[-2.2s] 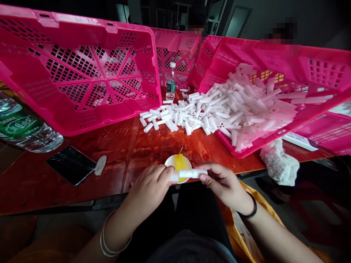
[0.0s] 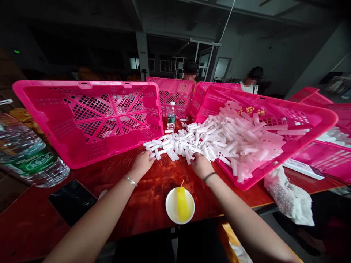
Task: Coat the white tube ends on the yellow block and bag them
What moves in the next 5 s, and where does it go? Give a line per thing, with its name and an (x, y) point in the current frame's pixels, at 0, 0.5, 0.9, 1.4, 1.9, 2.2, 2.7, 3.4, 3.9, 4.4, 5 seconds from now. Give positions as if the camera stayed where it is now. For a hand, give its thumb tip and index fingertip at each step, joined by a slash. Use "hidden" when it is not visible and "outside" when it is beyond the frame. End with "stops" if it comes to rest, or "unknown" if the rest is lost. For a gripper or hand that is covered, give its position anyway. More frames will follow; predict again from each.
white plastic tube: hidden (196, 189) (187, 197) (188, 204) (187, 211) (189, 210) (188, 209) (210, 241) hidden hidden hidden
short white plastic cap: (152, 155) (143, 193) (148, 204) (172, 206) (172, 206) (172, 206) (172, 202) (200, 245) hidden hidden hidden
short white plastic cap: hidden hidden hidden hidden hidden hidden hidden hidden hidden (144, 160) (167, 201)
left hand: (153, 159)/(152, 157) (147, 192)/(146, 188) (139, 210)/(152, 199) (184, 231)/(174, 193) (183, 229)/(173, 196) (183, 229)/(174, 195) (182, 228)/(173, 195) (202, 243)/(203, 251) (146, 169)/(151, 162) (143, 162)/(146, 162) (180, 233)/(171, 195)
right hand: (193, 161)/(193, 159) (203, 187)/(195, 181) (194, 201)/(187, 196) (196, 205)/(189, 198) (198, 216)/(190, 214) (197, 214)/(194, 210) (200, 215)/(193, 216) (211, 229)/(213, 240) unknown

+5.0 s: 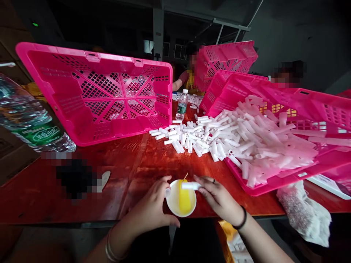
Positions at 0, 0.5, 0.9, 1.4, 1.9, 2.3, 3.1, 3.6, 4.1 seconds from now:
white plastic tube: (191, 186) (190, 189) (190, 197) (191, 205) (190, 205) (193, 194) hidden hidden hidden
left hand: (178, 227)/(172, 187) (179, 222)/(175, 188) (179, 221)/(174, 191) (180, 221)/(174, 193) (180, 220)/(175, 190) (171, 196)/(173, 189) (189, 228)/(192, 191) (157, 131)/(155, 129) (154, 133)/(152, 133)
right hand: (201, 192)/(192, 182) (198, 193)/(192, 188) (198, 201)/(192, 196) (198, 209)/(192, 202) (199, 207)/(193, 201) (201, 198)/(197, 193) unknown

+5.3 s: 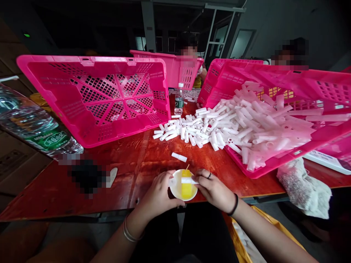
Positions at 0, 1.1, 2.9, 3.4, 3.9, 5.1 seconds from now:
white plastic tube: (190, 180) (190, 189) hidden hidden hidden hidden
white plastic tube: (179, 157) (179, 157) (179, 157) (183, 150) (187, 141) (191, 183)
short white plastic cap: hidden hidden hidden hidden (156, 138) (171, 183)
right hand: (196, 184)/(190, 181) (201, 194)/(193, 196) (256, 202)/(251, 190) unknown

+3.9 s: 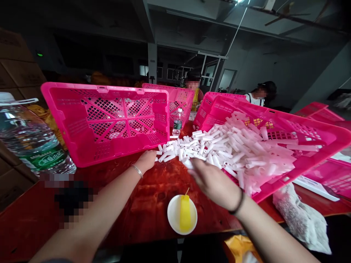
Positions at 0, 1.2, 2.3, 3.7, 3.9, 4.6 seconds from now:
white plastic tube: (189, 164) (192, 210) (193, 220) hidden hidden hidden
short white plastic cap: (156, 159) (171, 210) (171, 211) hidden hidden hidden
short white plastic cap: hidden hidden hidden hidden (157, 155) (175, 202)
left hand: (160, 157)/(159, 154) (183, 240)/(176, 204) (184, 239)/(176, 207) (160, 153)/(161, 152) (161, 156)/(159, 156) (184, 245)/(177, 206)
right hand: (190, 171)/(187, 165) (199, 215)/(193, 206) (200, 224)/(195, 220) (182, 159)/(178, 160) (172, 157)/(169, 158) (197, 205)/(189, 195)

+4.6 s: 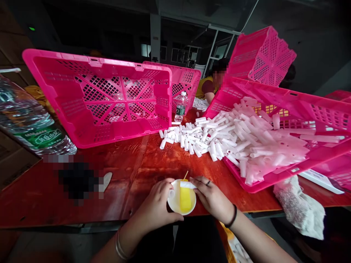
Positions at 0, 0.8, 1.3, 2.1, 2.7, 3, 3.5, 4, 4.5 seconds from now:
white plastic tube: (189, 186) (190, 194) (189, 203) (190, 201) (213, 236) (230, 230) hidden hidden hidden
short white plastic cap: (173, 185) (170, 193) (171, 193) (171, 192) (203, 241) (219, 230) hidden hidden hidden
white plastic tube: hidden hidden hidden hidden hidden hidden (227, 192) (222, 187) (217, 182)
left hand: (180, 223)/(176, 188) (179, 217)/(176, 186) (180, 216)/(176, 188) (180, 216)/(176, 188) (209, 241)/(208, 248) (228, 244)/(220, 212) (229, 197)/(220, 176) (232, 208)/(233, 183) (139, 136)/(139, 134)
right hand: (196, 189)/(187, 180) (197, 196)/(191, 192) (199, 208)/(190, 204) (201, 211)/(194, 210) (215, 222)/(213, 232) (241, 220)/(240, 235) unknown

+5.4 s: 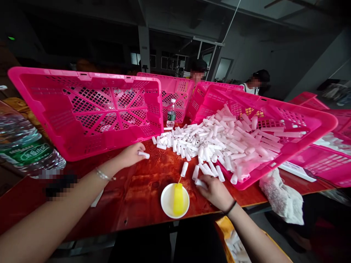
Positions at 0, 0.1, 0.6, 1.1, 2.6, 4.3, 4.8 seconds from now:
white plastic tube: (201, 183) (207, 180) (186, 195) (185, 193) (184, 204) hidden hidden
short white plastic cap: (144, 155) (142, 174) (161, 201) (165, 198) (165, 200) hidden hidden
left hand: (142, 157)/(145, 153) (139, 174)/(146, 167) (173, 225)/(164, 188) (175, 223)/(169, 191) (175, 224)/(169, 193) (158, 159)/(162, 155) (159, 152)/(163, 152)
right hand: (201, 187)/(200, 185) (205, 181)/(207, 180) (195, 197)/(185, 186) (191, 197)/(184, 192) (191, 206)/(186, 199) unknown

